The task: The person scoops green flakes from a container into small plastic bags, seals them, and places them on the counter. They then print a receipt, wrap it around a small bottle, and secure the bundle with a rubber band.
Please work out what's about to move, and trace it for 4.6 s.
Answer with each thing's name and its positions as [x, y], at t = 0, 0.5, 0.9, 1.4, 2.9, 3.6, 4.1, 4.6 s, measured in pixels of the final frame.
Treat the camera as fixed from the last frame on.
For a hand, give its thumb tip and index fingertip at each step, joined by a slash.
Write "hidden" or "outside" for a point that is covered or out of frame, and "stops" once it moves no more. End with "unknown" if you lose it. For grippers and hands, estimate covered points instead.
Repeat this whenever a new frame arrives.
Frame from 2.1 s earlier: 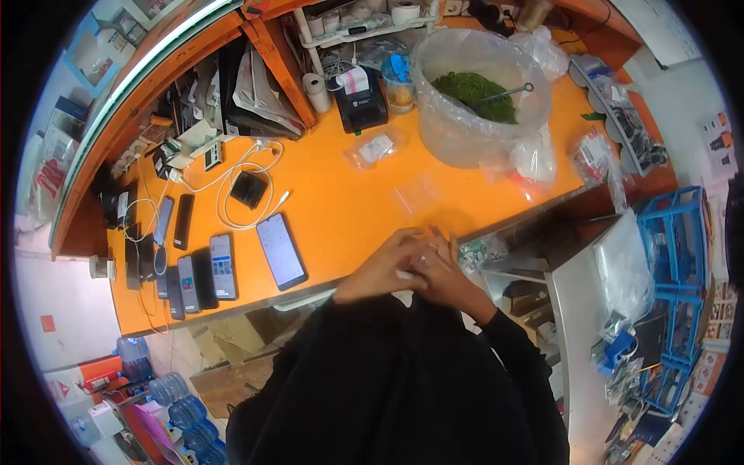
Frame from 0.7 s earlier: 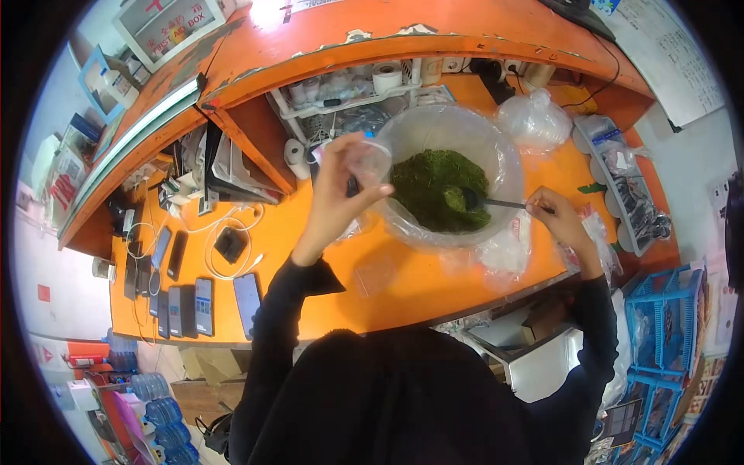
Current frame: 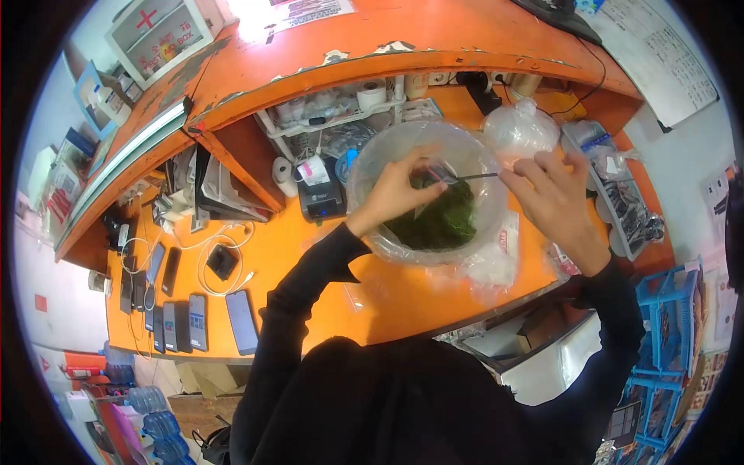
long dark metal spoon: [467, 177] [452, 159] hidden hidden hidden hidden hidden [425, 226]
small clear zip bag: [429, 178] [412, 172] [405, 208] [373, 308] [554, 429] stops
small clear zip bag: [366, 291] [366, 291] [366, 291] hidden [384, 319] [388, 341] [380, 327] [377, 319]
left hand: [438, 188]/[435, 146] [412, 183]/[410, 153] [381, 248]/[390, 220] [328, 341]/[326, 336] [365, 356]/[369, 347] [384, 372]/[387, 368] [362, 353]/[369, 348] [367, 339]/[374, 315]
right hand: [520, 179]/[519, 176] [527, 160]/[519, 151] [411, 222]/[412, 184] [344, 356]/[348, 308] [394, 362]/[404, 352] [389, 381]/[393, 384] [365, 363]/[367, 352] [395, 298]/[398, 285]

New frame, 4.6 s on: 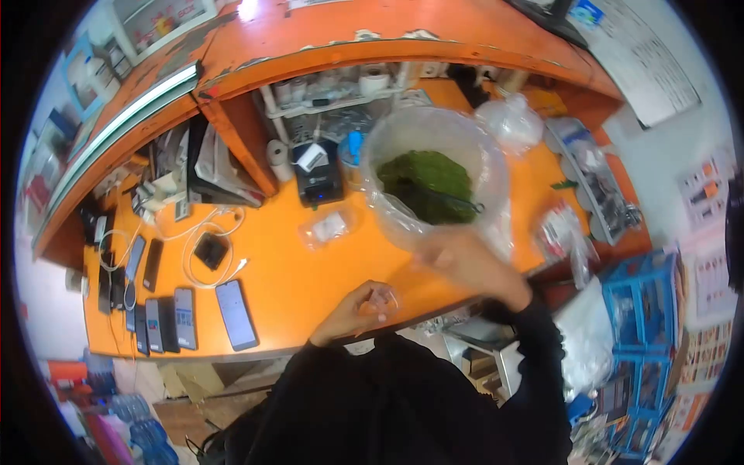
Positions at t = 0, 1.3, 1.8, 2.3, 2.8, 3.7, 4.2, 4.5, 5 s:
long dark metal spoon: [451, 199] [491, 193] [501, 181] [495, 169] [508, 143] hidden hidden hidden hidden
small clear zip bag: [555, 399] [555, 399] [555, 399] [555, 399] [555, 399] [555, 399] [555, 399] [558, 401] [599, 442]
small clear zip bag: [381, 302] [274, 186] [421, 167] [447, 170] [431, 159] [459, 307] [546, 446] [550, 416] [579, 458]
left hand: [385, 318]/[389, 294] [299, 198]/[276, 169] [432, 185]/[427, 145] [465, 186]/[465, 147] [444, 171]/[437, 137] [465, 304]/[460, 301] [508, 414]/[534, 394] [543, 410]/[569, 395] [585, 450]/[591, 444]
right hand: [424, 269]/[424, 258] [524, 198]/[529, 195] [535, 193]/[541, 195] [550, 175]/[553, 172] [560, 161]/[562, 152] [489, 323]/[528, 278] [560, 458]/[567, 452] [553, 437]/[559, 436] outside/[574, 464]

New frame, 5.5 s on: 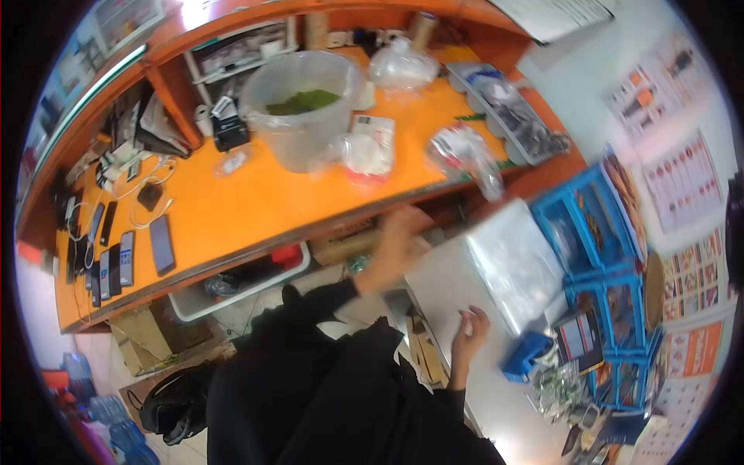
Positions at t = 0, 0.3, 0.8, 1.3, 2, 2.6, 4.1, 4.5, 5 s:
long receipt with pink stripe: [223, 108] [223, 108] [223, 108] [222, 129] [221, 159] [229, 168] [210, 148] stops
white receipt paper roll: hidden hidden hidden hidden hidden hidden [214, 66] [233, 118] [222, 115]
black receipt printer: [230, 129] [230, 129] [227, 128] [217, 118] [217, 118] [230, 125] stops
left hand: [428, 248]/[422, 217] [299, 153]/[277, 139] [228, 109]/[217, 111] [219, 151]/[219, 148] [212, 186]/[213, 184] [204, 200]/[208, 197] [220, 112]/[224, 99] [213, 108]/[220, 99] [211, 100]/[207, 93]
right hand: [463, 316]/[464, 312] [338, 194]/[340, 177] [231, 139]/[246, 124] [263, 121]/[291, 120] [220, 140]/[219, 141] [235, 110]/[233, 102] [212, 66]/[222, 57] [224, 115]/[239, 101] [216, 113]/[235, 91]

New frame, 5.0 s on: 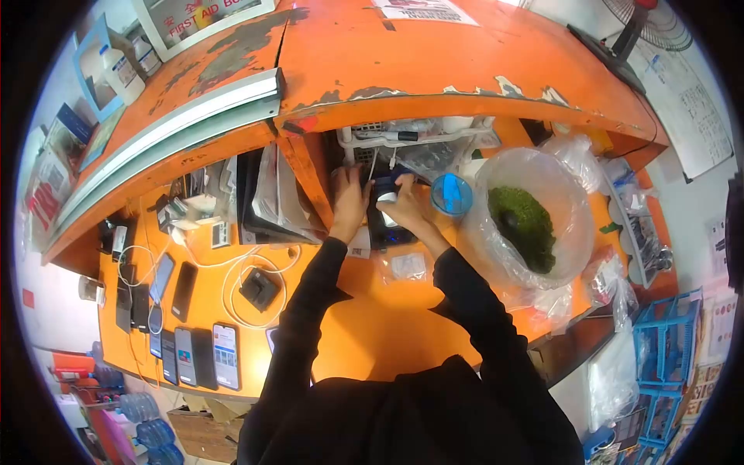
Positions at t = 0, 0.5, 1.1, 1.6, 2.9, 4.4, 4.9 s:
white receipt paper roll: [387, 207] [395, 200] [399, 213] [398, 207] [405, 223] [397, 223] [385, 207]
left hand: [369, 180]/[362, 167] [363, 186]/[361, 183] [380, 160]/[373, 156] [369, 141]/[364, 132] [392, 217]/[398, 203] [376, 197]/[384, 183] [374, 182]/[380, 171]
right hand: [381, 205]/[405, 171] [384, 193]/[402, 165] [388, 211]/[401, 181] [387, 212]/[401, 180] [399, 210]/[399, 186] [402, 233]/[392, 192] [396, 205]/[380, 191]

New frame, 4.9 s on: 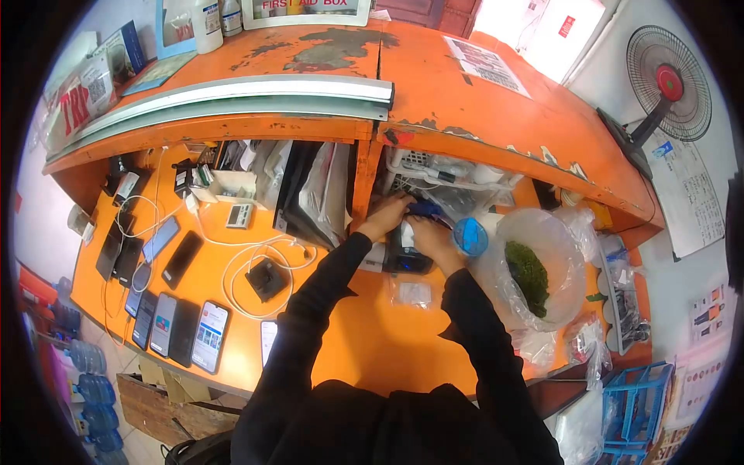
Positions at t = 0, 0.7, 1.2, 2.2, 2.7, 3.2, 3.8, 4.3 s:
long receipt with pink stripe: [373, 258] [373, 258] [379, 272] [394, 306] [384, 309] [389, 328] [378, 315] [373, 316]
left hand: [406, 210]/[413, 201] [406, 219]/[415, 210] [395, 231]/[412, 224] [393, 311]/[385, 285] [343, 261]/[327, 232] [390, 330]/[397, 288] [369, 310]/[360, 283] [309, 269]/[299, 253]
right hand: [419, 235]/[407, 219] [413, 240]/[415, 235] [416, 241]/[419, 234] [397, 310]/[400, 303] [418, 346]/[420, 346] [388, 362]/[377, 340] [390, 333]/[392, 331] [406, 332]/[409, 326]

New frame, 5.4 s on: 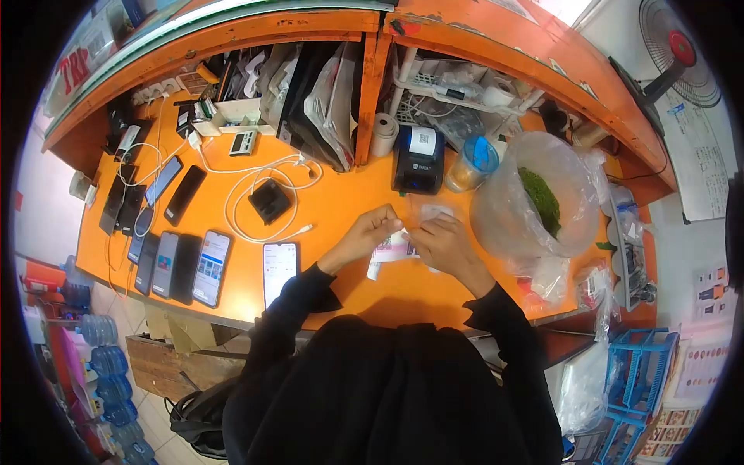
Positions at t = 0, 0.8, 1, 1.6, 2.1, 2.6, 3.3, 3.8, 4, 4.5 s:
long receipt with pink stripe: [393, 245] [397, 243] [402, 243] [407, 244] [385, 228] [366, 245] [348, 248] stops
left hand: [401, 226]/[396, 234] [384, 258]/[386, 247] [369, 255]/[375, 244] [362, 215]/[363, 209] [361, 200]/[365, 183] [340, 199]/[337, 180] [321, 206]/[319, 191] [334, 207]/[340, 194] stops
right hand: [408, 238]/[420, 240] [414, 241]/[411, 232] [445, 236]/[438, 232] [458, 265]/[455, 256] [433, 265]/[429, 258] [414, 269]/[400, 266] [419, 219]/[417, 231] [426, 149]/[437, 147] [431, 150]/[439, 150] [434, 149]/[438, 147]

